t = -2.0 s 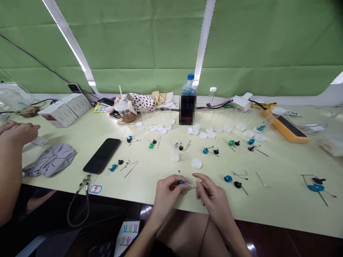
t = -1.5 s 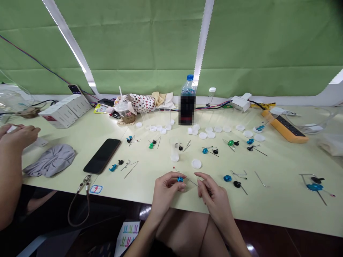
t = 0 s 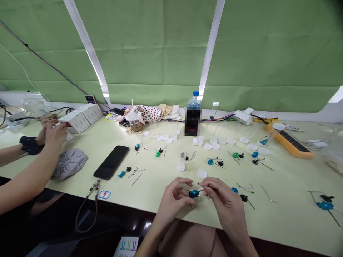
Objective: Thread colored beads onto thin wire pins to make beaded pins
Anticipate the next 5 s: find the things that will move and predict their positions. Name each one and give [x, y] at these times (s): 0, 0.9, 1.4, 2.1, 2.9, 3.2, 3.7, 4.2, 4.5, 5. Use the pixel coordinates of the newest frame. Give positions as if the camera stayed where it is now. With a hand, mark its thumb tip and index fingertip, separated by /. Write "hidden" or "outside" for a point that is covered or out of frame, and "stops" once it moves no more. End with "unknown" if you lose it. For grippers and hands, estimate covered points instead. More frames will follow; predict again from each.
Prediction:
blue bead on bent wire pin: [193, 193] [185, 164] [182, 167] hidden hidden hidden [188, 179] hidden hidden hidden
thin L-shaped metal pin: hidden [194, 195] [194, 195] [193, 186] [189, 157] hidden hidden hidden hidden hidden
clear plastic vial: [181, 162] [183, 169] [182, 165] [182, 163] [180, 166] [181, 163] [187, 176] [187, 181] hidden hidden
white screw cap: [202, 174] [202, 174] [202, 174] [202, 174] [202, 174] [202, 174] [202, 172] [192, 171] [191, 171] [189, 172]
left hand: [195, 200]/[192, 184] [186, 165]/[184, 151] [186, 165]/[186, 157] [187, 161]/[185, 151] [188, 167]/[179, 153] [187, 164]/[178, 148] [190, 182]/[190, 171] [191, 183]/[195, 173] [192, 185]/[197, 177] [191, 182]/[196, 174]
right hand: [208, 187]/[203, 190] [187, 155]/[181, 161] [198, 179]/[197, 185] [206, 192]/[198, 194] [197, 159]/[188, 159] [210, 171]/[207, 167] [203, 175]/[198, 166] [191, 176]/[181, 167] [186, 177]/[176, 168] [188, 170]/[179, 165]

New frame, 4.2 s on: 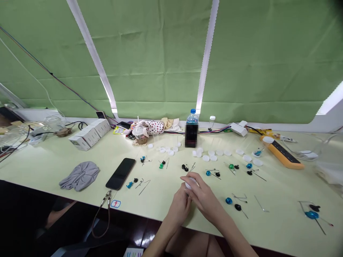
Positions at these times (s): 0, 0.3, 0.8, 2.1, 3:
right hand: [189, 188]/[181, 180] [185, 188]/[177, 181] [186, 183]/[179, 178] [188, 188]/[182, 177] [193, 185]/[187, 177]

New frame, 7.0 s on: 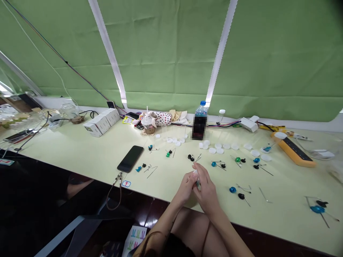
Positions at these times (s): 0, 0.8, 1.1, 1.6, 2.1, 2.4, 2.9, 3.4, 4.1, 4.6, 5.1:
blue bead on bent wire pin: [198, 183] [195, 150] [194, 142] stops
clear plastic vial: [197, 181] [195, 138] stops
white screw cap: [196, 173] [197, 132] stops
clear plastic vial: hidden hidden hidden hidden hidden hidden hidden hidden [186, 130] [175, 159] [172, 165]
right hand: [195, 179]/[194, 165] [202, 200]/[197, 193] [205, 203]/[198, 193] [205, 204]/[197, 191] [204, 203]/[196, 190] [206, 203]/[197, 190] [207, 203]/[197, 190] [205, 203]/[196, 190] [206, 203]/[197, 190] [201, 193]/[196, 182] [193, 158]/[190, 153]

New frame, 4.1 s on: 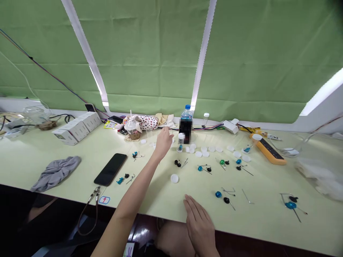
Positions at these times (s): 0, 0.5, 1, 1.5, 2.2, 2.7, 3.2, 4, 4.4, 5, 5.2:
clear plastic vial: [171, 136] [160, 168] [158, 173] stops
round black bead: [176, 162] [176, 162] [176, 162] [174, 174] stops
black bead with stem: [178, 165] [178, 165] [178, 169] [177, 174] stops
bent wire pin with dark tip: [184, 163] [184, 163] hidden hidden [183, 164] [187, 181] stops
thin L-shaped metal pin: [185, 164] [185, 164] hidden hidden [186, 162] [194, 172] [193, 171] [193, 175] stops
left hand: [171, 135]/[171, 130] [162, 170]/[160, 162] [161, 182]/[158, 174] [162, 186]/[159, 175] [157, 182]/[150, 177] [158, 182]/[151, 177] [159, 185]/[159, 186] [173, 194]/[173, 193] [173, 193]/[173, 193] [170, 191]/[171, 189] [172, 187]/[173, 182]
right hand: [193, 214]/[183, 200] [187, 203]/[182, 192] [179, 165]/[176, 160] [176, 174]/[174, 176] [190, 171]/[184, 172] [188, 186]/[189, 190] [192, 179]/[189, 181] [192, 203]/[191, 209] [197, 206]/[186, 204] [194, 193]/[190, 193] [190, 182]/[188, 183]

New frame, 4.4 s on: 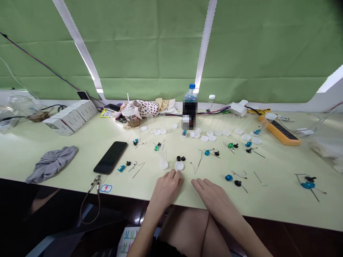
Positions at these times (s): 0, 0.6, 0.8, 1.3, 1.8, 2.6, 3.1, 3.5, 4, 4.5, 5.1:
round black bead: [178, 158] [178, 158] [178, 158] [180, 162] [183, 168] [181, 178] [183, 181] [183, 186] [184, 189] [186, 193] [194, 200]
black bead with stem: [183, 158] [183, 158] [183, 158] [183, 158] [184, 157] [200, 181] [201, 180] [195, 187] [191, 190] [195, 196] [197, 201]
left hand: [179, 178]/[179, 178] [176, 176]/[177, 174] [178, 171]/[179, 167] [176, 163]/[183, 164] [180, 166]/[184, 163] [178, 174]/[181, 175] [185, 182]/[185, 177] [187, 186]/[186, 182] [189, 191]/[189, 187] [192, 196]/[191, 192] [189, 205]/[200, 204]
right hand: [206, 190]/[194, 188] [203, 176]/[198, 177] [198, 166]/[196, 167] [189, 152]/[185, 153] [185, 155]/[184, 159] [198, 181]/[193, 179] [204, 184]/[193, 169] [199, 191]/[189, 184] [201, 197]/[192, 187] [200, 200]/[195, 195] [195, 205]/[194, 199]

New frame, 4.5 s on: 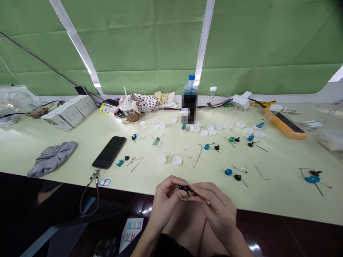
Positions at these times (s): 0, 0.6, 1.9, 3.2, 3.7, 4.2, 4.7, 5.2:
round black bead: [182, 188] [190, 195] [188, 196] [175, 195] [175, 195] [175, 194] stops
black bead with stem: [190, 191] [193, 195] [192, 194] [186, 198] [188, 198] [186, 197] stops
left hand: [188, 190]/[187, 187] [184, 199]/[196, 198] [185, 201]/[192, 199] [186, 203]/[183, 195] [187, 201]/[186, 194] [186, 201]/[185, 194] [187, 201]/[186, 195] [185, 198]/[185, 191]
right hand: [196, 194]/[190, 189] [191, 199]/[190, 193] [191, 195]/[192, 195] [186, 199]/[187, 197] [187, 202]/[188, 198] [186, 200]/[187, 196] [187, 200]/[186, 198] [187, 198]/[186, 196]

